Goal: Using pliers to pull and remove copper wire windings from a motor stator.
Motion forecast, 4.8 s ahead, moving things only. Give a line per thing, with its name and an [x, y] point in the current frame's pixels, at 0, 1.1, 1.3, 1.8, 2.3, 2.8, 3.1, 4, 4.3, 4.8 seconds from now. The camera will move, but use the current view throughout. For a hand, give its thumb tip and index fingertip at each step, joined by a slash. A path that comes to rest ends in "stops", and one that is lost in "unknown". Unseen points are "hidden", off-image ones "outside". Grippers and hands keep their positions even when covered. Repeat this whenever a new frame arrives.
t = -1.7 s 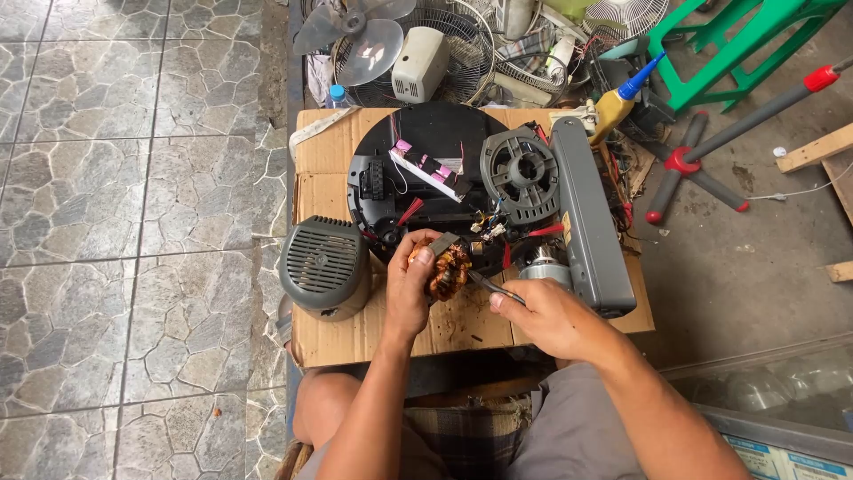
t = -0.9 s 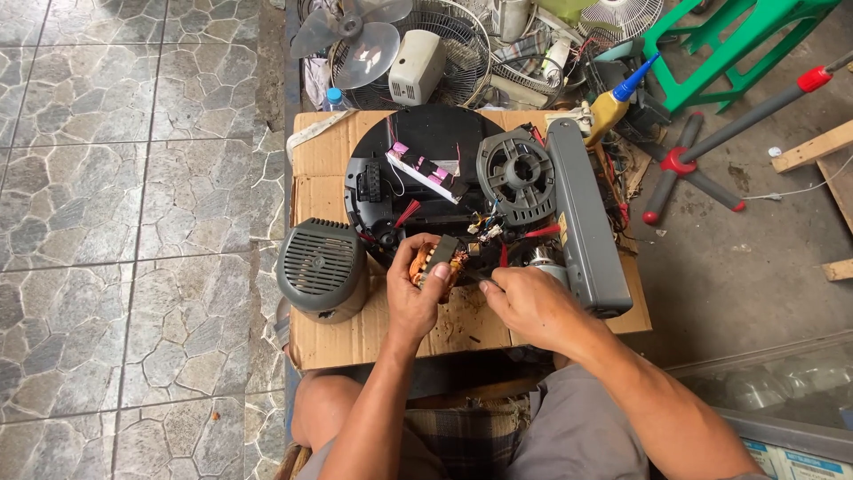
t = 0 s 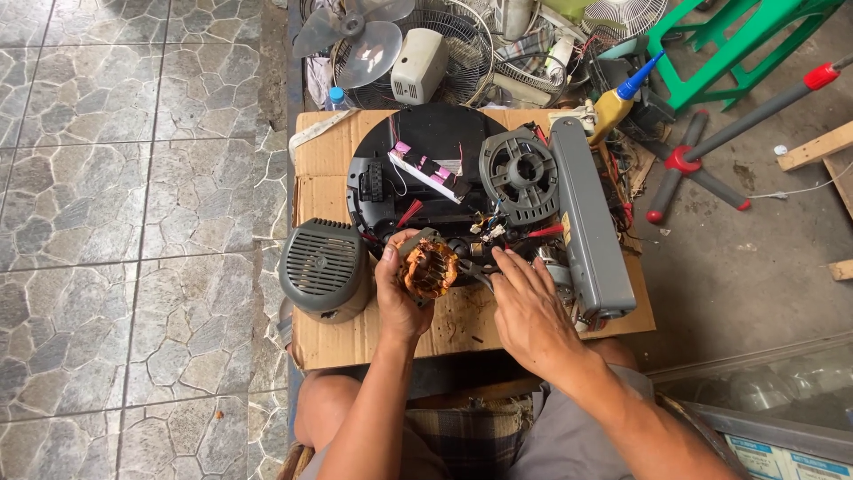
black-handled pliers: [480, 275] [476, 275] [482, 282] [484, 298] stops
left hand: [386, 248]/[415, 232] [393, 251]/[419, 232] [380, 245]/[415, 230] [377, 242]/[420, 233] [378, 240]/[430, 239] [382, 237]/[422, 231] [382, 237]/[420, 230] [405, 252]/[425, 234] [406, 247]/[430, 234] [392, 246]/[417, 231]
right hand: [504, 302]/[494, 284] [496, 304]/[491, 305] [495, 306]/[477, 309] [489, 315]/[468, 313] [488, 312]/[467, 314] [501, 321]/[481, 322] [486, 308]/[475, 314] [483, 300]/[490, 318] [485, 298]/[490, 318] [487, 306]/[486, 321]

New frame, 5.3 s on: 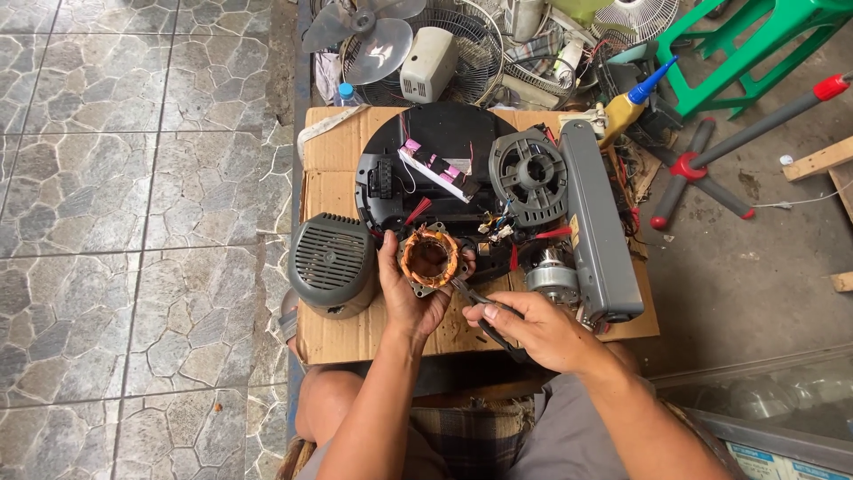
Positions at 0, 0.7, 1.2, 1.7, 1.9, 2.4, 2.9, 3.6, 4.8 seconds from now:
motor stator with copper windings: [429, 259] [438, 249] [436, 248] [442, 248] [444, 248] [442, 250] [437, 249] [438, 250] [451, 255]
black-handled pliers: [485, 309] [470, 303] [480, 298] [482, 291] [480, 289] [481, 292] [485, 286] [483, 277] [486, 294]
left hand: [386, 235]/[440, 235] [387, 228]/[441, 220] [387, 231]/[434, 221] [401, 237]/[419, 235] [414, 240]/[424, 233] [398, 231]/[428, 222] [389, 230]/[432, 225] [388, 229]/[430, 222] [409, 230]/[468, 237]
right hand: [485, 309]/[471, 327] [479, 307]/[460, 314] [477, 303]/[464, 312] [488, 305]/[481, 309] [485, 303]/[484, 310] [485, 304]/[486, 317] [484, 291]/[484, 301] [506, 308]/[496, 288] [503, 311]/[495, 321]

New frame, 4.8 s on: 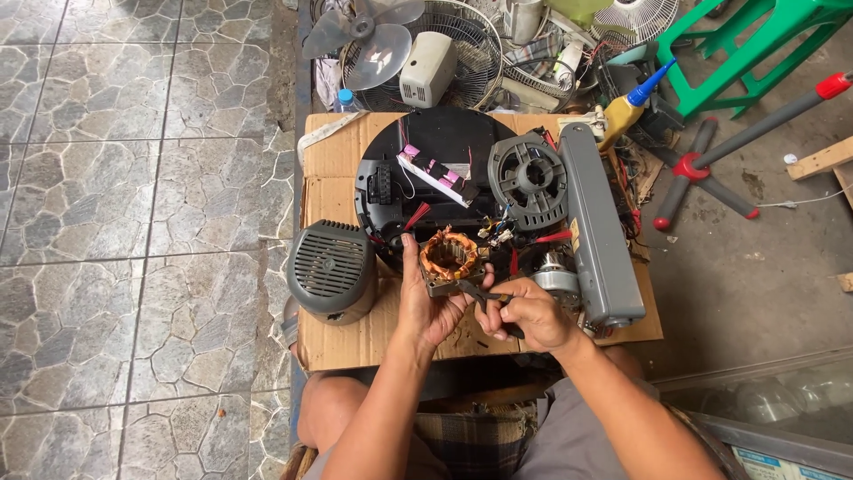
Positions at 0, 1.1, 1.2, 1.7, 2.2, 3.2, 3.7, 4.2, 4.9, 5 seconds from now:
black-handled pliers: [485, 297] [486, 302] [487, 300] [483, 289] [483, 284] [482, 276] [487, 267] [488, 268] [488, 269] [482, 274]
left hand: [407, 235]/[466, 240] [388, 228]/[434, 230] [391, 228]/[434, 233] [395, 251]/[427, 242] [411, 251]/[418, 239] [384, 241]/[433, 233] [387, 238]/[439, 233] [393, 239]/[445, 232] stops
right hand: [502, 314]/[494, 325] [491, 315]/[476, 317] [496, 313]/[479, 309] [501, 318]/[493, 301] [494, 312]/[491, 293] [507, 296]/[491, 285] [502, 277]/[488, 246] [505, 274]/[486, 245] [510, 272]/[485, 249] [512, 276]/[488, 260]

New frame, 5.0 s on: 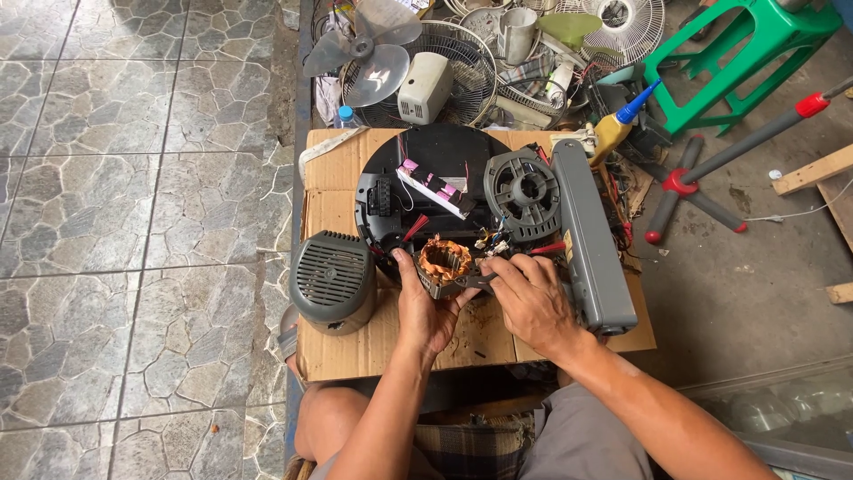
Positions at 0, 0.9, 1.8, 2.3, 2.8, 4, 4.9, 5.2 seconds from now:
motor stator with copper windings: [445, 264] [450, 266] [450, 273] [448, 274] [443, 272] [456, 278] [431, 277] [430, 277]
black-handled pliers: [477, 281] [483, 302] [506, 294] [498, 293] [494, 288] [518, 274] [499, 279] [498, 292]
left hand: [395, 249]/[443, 247] [405, 242]/[454, 245] [407, 253]/[435, 243] [426, 269]/[427, 247] [415, 266]/[421, 247] [437, 262]/[444, 248] [392, 252]/[448, 256] [389, 251]/[446, 256]
right hand: [506, 283]/[483, 268] [501, 339]/[505, 334] [503, 328]/[495, 327] [497, 319]/[484, 324] [518, 316]/[503, 304] [534, 290]/[514, 293] [527, 309]/[508, 289] [524, 324]/[502, 306]

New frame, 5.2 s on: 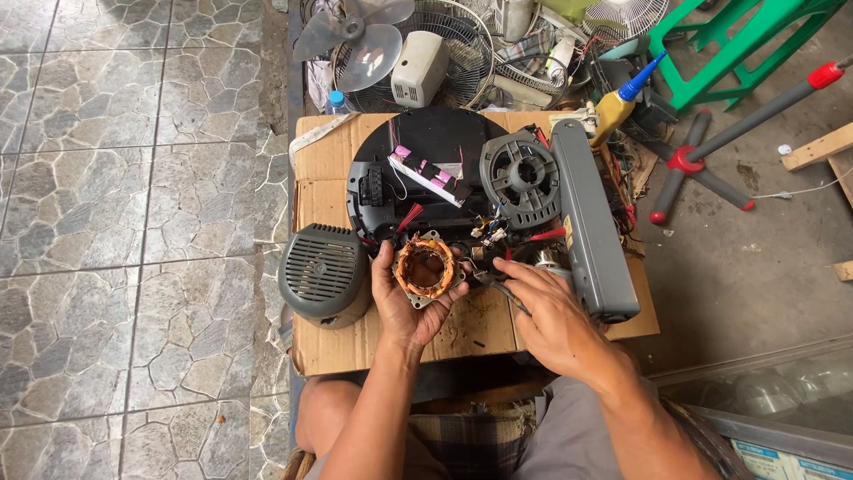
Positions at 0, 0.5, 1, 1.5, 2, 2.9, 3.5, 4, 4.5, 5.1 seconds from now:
motor stator with copper windings: [425, 268] [427, 269] [444, 275] [451, 281] [446, 278] [440, 269] [437, 267] [434, 265] [430, 266] [447, 280]
black-handled pliers: [496, 281] [506, 296] [512, 287] [519, 287] [514, 287] [523, 258] [518, 251] [528, 270] [511, 301] [506, 304]
left hand: [382, 242]/[441, 245] [382, 245]/[437, 246] [408, 247]/[448, 246] [411, 249]/[453, 248] [407, 246]/[449, 246] [401, 242]/[435, 240] [397, 240]/[431, 239] [392, 239]/[427, 238] [392, 239]/[449, 246] [411, 247]/[451, 245]
right hand: [523, 313]/[500, 296] [533, 326]/[511, 306] [533, 316]/[512, 294] [534, 311]/[518, 285] [538, 319]/[520, 294] [527, 282]/[522, 298] [520, 271]/[522, 282] [533, 290]/[528, 313] [526, 329]/[513, 312] [512, 326]/[495, 332]

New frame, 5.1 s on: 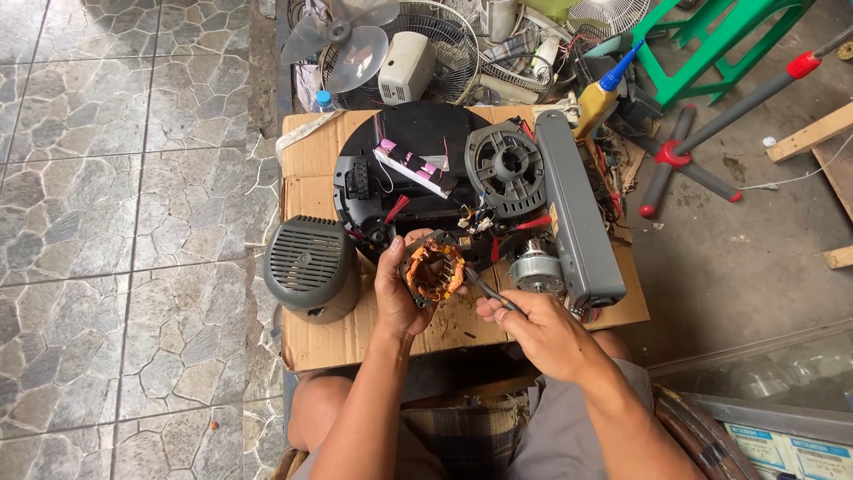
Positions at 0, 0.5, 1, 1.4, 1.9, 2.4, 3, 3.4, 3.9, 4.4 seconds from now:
black-handled pliers: [492, 291] [491, 293] [485, 278] [493, 277] [485, 295] [485, 274] [490, 286] [483, 283] [479, 281] [488, 286]
left hand: [396, 237]/[436, 235] [414, 250]/[439, 239] [416, 248]/[433, 240] [396, 232]/[438, 237] [392, 238]/[442, 248] [396, 242]/[437, 243] [417, 256]/[439, 239] [419, 260]/[438, 244] [426, 262]/[439, 237] [430, 258]/[445, 240]
right hand: [499, 312]/[482, 319] [499, 317]/[489, 306] [502, 318]/[501, 289] [506, 307]/[482, 281] [492, 313]/[475, 317] [519, 318]/[496, 282] [520, 328]/[494, 293] [513, 321]/[495, 291] [507, 308]/[500, 310] [514, 306]/[509, 312]

